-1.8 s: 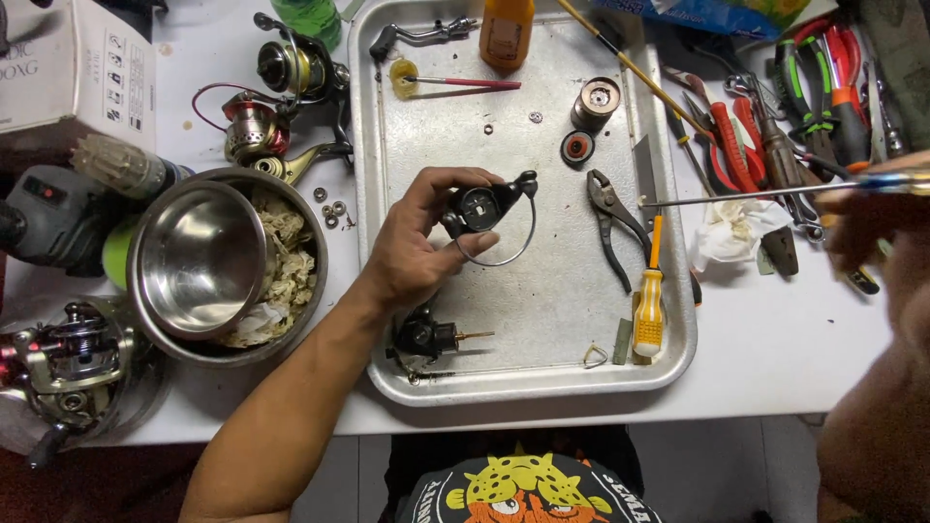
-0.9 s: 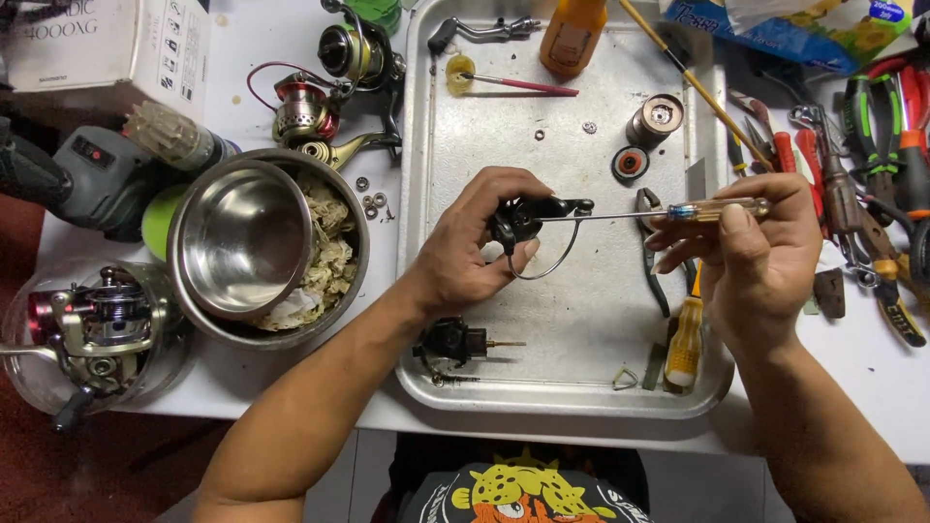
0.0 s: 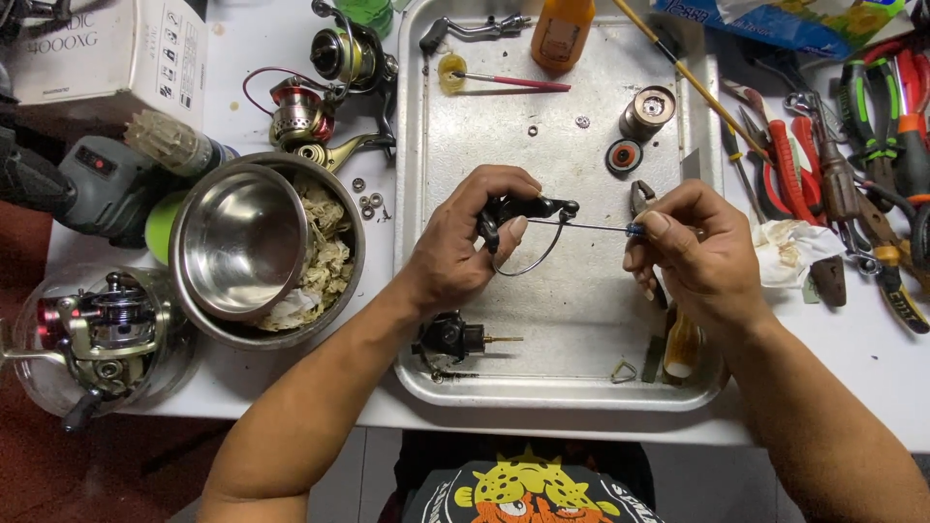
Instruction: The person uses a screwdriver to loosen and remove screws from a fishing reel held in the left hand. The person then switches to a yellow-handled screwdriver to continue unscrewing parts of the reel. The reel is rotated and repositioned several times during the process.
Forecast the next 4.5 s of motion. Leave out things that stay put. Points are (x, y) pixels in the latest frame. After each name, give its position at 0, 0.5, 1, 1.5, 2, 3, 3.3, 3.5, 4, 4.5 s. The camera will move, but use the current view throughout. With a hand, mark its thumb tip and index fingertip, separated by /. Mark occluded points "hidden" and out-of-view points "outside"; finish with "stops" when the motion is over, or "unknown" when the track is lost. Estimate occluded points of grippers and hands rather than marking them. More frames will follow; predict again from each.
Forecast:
black fishing reel rotor with wire bail: (511, 215) (509, 210) (501, 199) (504, 200) (507, 201) (501, 200) (505, 199) (509, 204) (506, 206) (501, 209)
clear-handled screwdriver: (622, 228) (619, 226) (608, 229) (604, 238) (604, 238) (597, 238) (602, 237) (608, 240) (611, 240) (599, 243)
left hand: (520, 222)/(535, 195) (518, 217)/(531, 188) (514, 203)/(520, 179) (515, 207)/(518, 176) (521, 211)/(522, 177) (513, 207)/(515, 180) (521, 213)/(516, 178) (535, 229)/(521, 176) (527, 229)/(525, 183) (524, 221)/(524, 188)
right hand: (649, 218)/(651, 222) (645, 215)/(650, 222) (637, 218)/(628, 226) (627, 229)/(617, 223) (618, 236)/(610, 230) (613, 237)/(600, 234) (614, 233)/(602, 230) (618, 238)/(612, 232) (622, 251)/(616, 237) (610, 236)/(599, 231)

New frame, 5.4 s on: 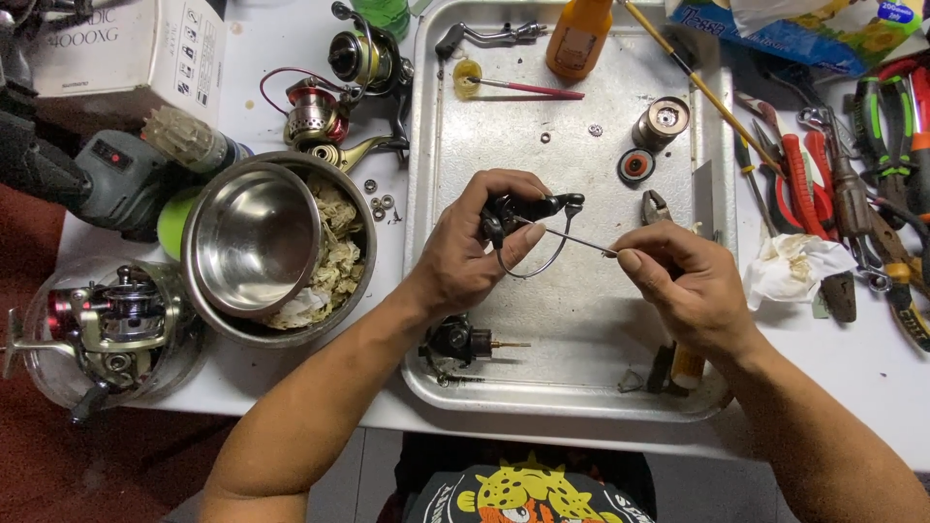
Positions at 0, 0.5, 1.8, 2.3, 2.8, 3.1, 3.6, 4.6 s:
black fishing reel rotor with wire bail: (514, 215) (511, 211) (509, 214) (507, 219) (507, 222) (507, 223) (505, 222) (514, 246)
left hand: (537, 227)/(534, 193) (536, 225)/(532, 191) (538, 228)/(518, 192) (544, 239)/(527, 195) (548, 241)/(530, 200) (546, 239)/(528, 202) (546, 236)/(527, 201) (552, 263)/(545, 245)
right hand: (622, 250)/(610, 248) (626, 250)/(609, 246) (612, 265)/(606, 255) (614, 270)/(606, 259) (620, 272)/(610, 264) (619, 271)/(608, 263) (617, 268)/(607, 262) (626, 267)/(616, 271)

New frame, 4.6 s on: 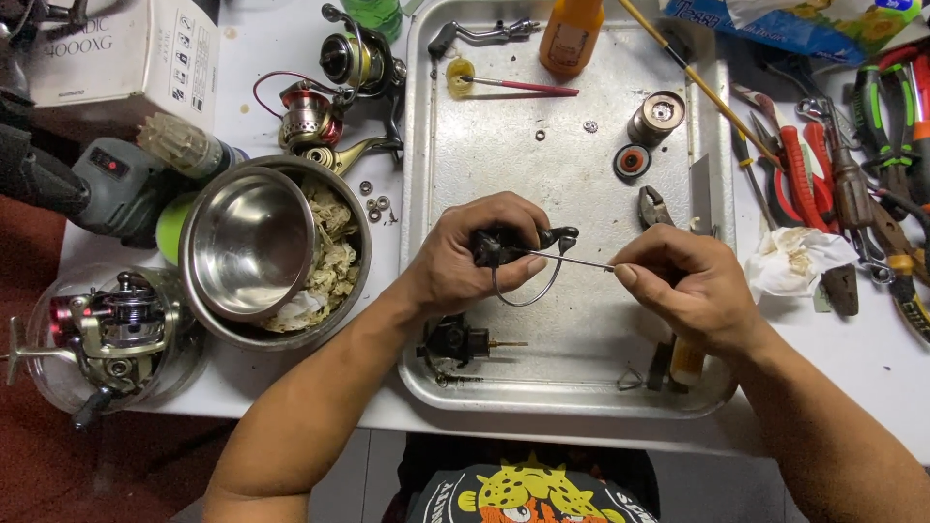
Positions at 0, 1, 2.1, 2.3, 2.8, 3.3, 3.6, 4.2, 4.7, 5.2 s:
black fishing reel rotor with wire bail: (507, 247) (537, 224) (587, 271) (585, 277) (584, 284) (584, 287) (569, 284) (529, 231) (542, 243) (541, 242)
clear-handled screwdriver: (607, 267) (635, 245) (637, 233) (631, 243) (629, 251) (631, 252) (626, 245) (609, 250) (619, 256) (613, 268)
left hand: (546, 263)/(538, 246) (525, 214)/(538, 219) (581, 307)/(556, 249) (593, 309)/(581, 251) (593, 316)/(580, 259) (594, 321)/(583, 256) (592, 313)/(590, 248) (508, 210)/(549, 198) (525, 217)/(556, 223) (532, 225)/(553, 208)
right hand: (621, 266)/(611, 269) (631, 262)/(635, 248) (619, 255)/(606, 261) (616, 262)/(598, 269) (617, 267)/(594, 275) (617, 273)/(600, 285) (618, 267)/(606, 257) (614, 247)/(617, 256) (607, 249)/(626, 262) (609, 258)/(632, 280)

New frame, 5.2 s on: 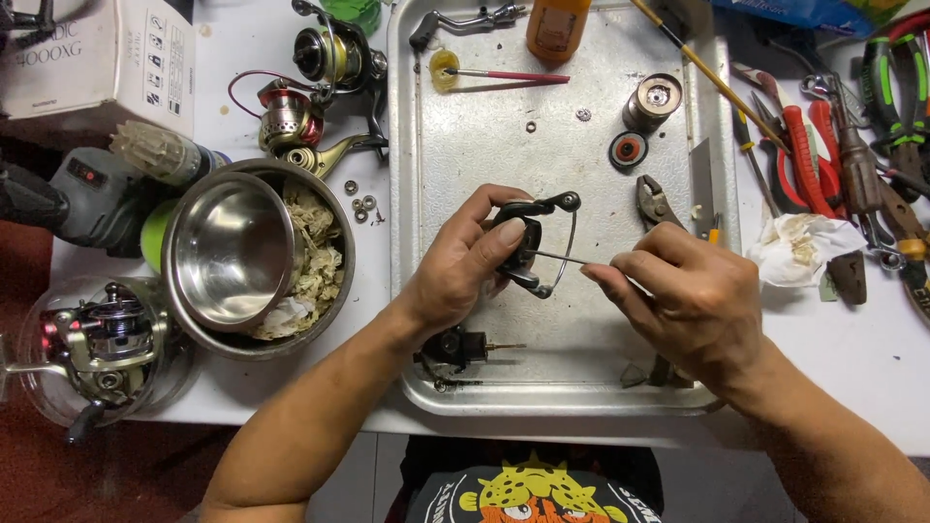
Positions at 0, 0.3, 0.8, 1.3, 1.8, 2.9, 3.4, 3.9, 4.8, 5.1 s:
black fishing reel rotor with wire bail: (527, 241) (525, 227) (526, 247) (519, 256) (516, 258) (514, 253) stops
clear-handled screwdriver: (603, 266) (606, 262) (588, 263) (577, 272) (571, 276) (567, 272) (557, 271) (561, 273) (591, 264) (583, 266)
left hand: (516, 224)/(539, 205) (513, 220)/(530, 195) (508, 226)/(539, 208) (546, 258)/(559, 240) (544, 257)/(555, 254) (557, 260)/(547, 249) (548, 242)/(546, 238) (547, 240)/(547, 242) (551, 273)/(548, 200) (549, 275)/(541, 218)
right hand: (599, 256)/(623, 278) (600, 254)/(620, 272) (587, 258)/(584, 267) (580, 268)/(577, 280) (578, 274)/(574, 291) (576, 269)/(571, 286) (563, 268)/(559, 288) (567, 269)/(560, 289) (592, 260)/(581, 257) (601, 263)/(578, 252)

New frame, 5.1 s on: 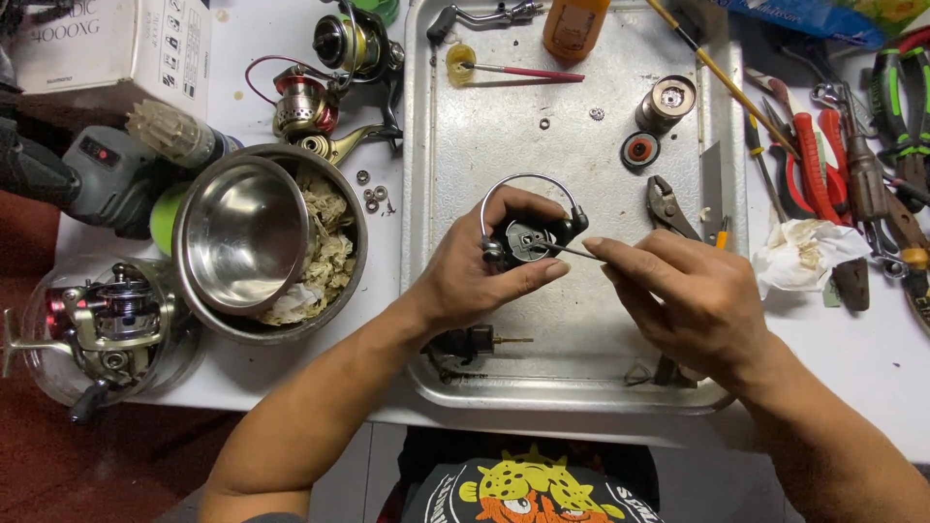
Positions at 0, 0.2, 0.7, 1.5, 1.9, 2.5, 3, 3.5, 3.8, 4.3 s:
black fishing reel rotor with wire bail: (529, 238) (534, 243) (541, 244) (537, 246) (542, 248) (510, 213) (520, 225) (524, 227) (528, 232) (530, 247)
clear-handled screwdriver: (599, 259) (597, 265) (609, 264) (600, 267) (600, 270) (609, 239) (601, 289) stops
yellow-handled screwdriver: (721, 241) (721, 241) (721, 241) (721, 241) (721, 241) (721, 241) (721, 241) (721, 241) (709, 315) (701, 307)
left hand: (564, 267)/(558, 210) (568, 272)/(564, 227) (573, 267)/(569, 230) (570, 267)/(568, 229) (571, 274)/(570, 238) (555, 234)/(535, 178) (556, 246)/(548, 191) (558, 254)/(551, 195) (557, 262)/(549, 206) (558, 277)/(547, 212)
right hand: (615, 257)/(593, 246) (618, 269)/(592, 252) (623, 268)/(598, 254) (617, 273)/(595, 256) (618, 276)/(599, 262) (610, 246)/(612, 228) (719, 196)/(732, 186) (717, 349)/(687, 306) (691, 331)/(714, 326) (698, 323)/(728, 263)

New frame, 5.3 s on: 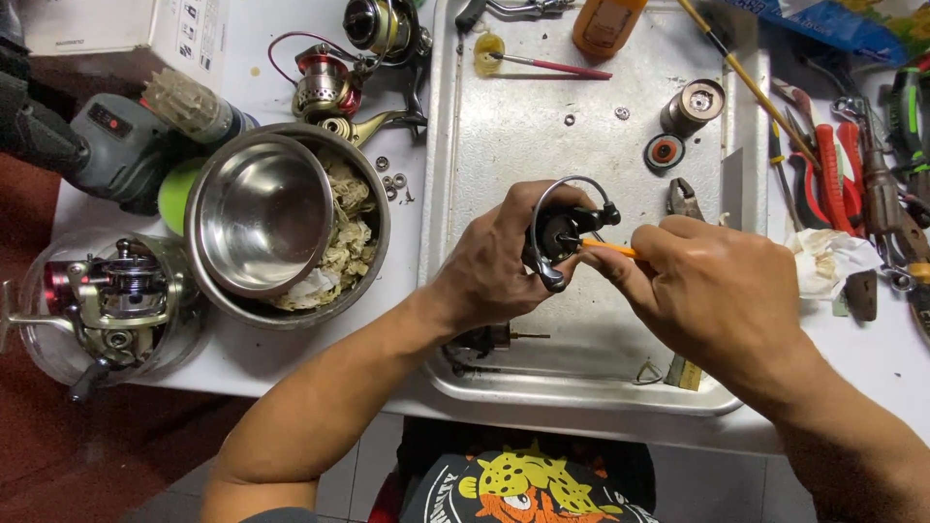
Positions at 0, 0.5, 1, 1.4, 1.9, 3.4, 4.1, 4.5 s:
black fishing reel rotor with wire bail: (561, 232) (567, 237) (565, 228) (575, 224) (578, 227) (546, 187) (574, 241) (554, 235)
yellow-handled screwdriver: (634, 253) (659, 242) (645, 216) (654, 189) (654, 152) (652, 173) (651, 168) (649, 166)
left hand: (583, 260)/(576, 197) (597, 277)/(577, 201) (589, 260)/(569, 198) (589, 252)/(586, 192) (593, 259)/(590, 190) (567, 221)/(558, 163) (587, 291)/(592, 217) (567, 281)/(575, 218)
right hand: (587, 254)/(661, 285) (603, 258)/(617, 239) (599, 248)/(587, 228) (608, 260)/(600, 242) (608, 266)/(603, 238) (643, 183)/(615, 200) (669, 164)/(632, 163) (664, 167)/(631, 163)

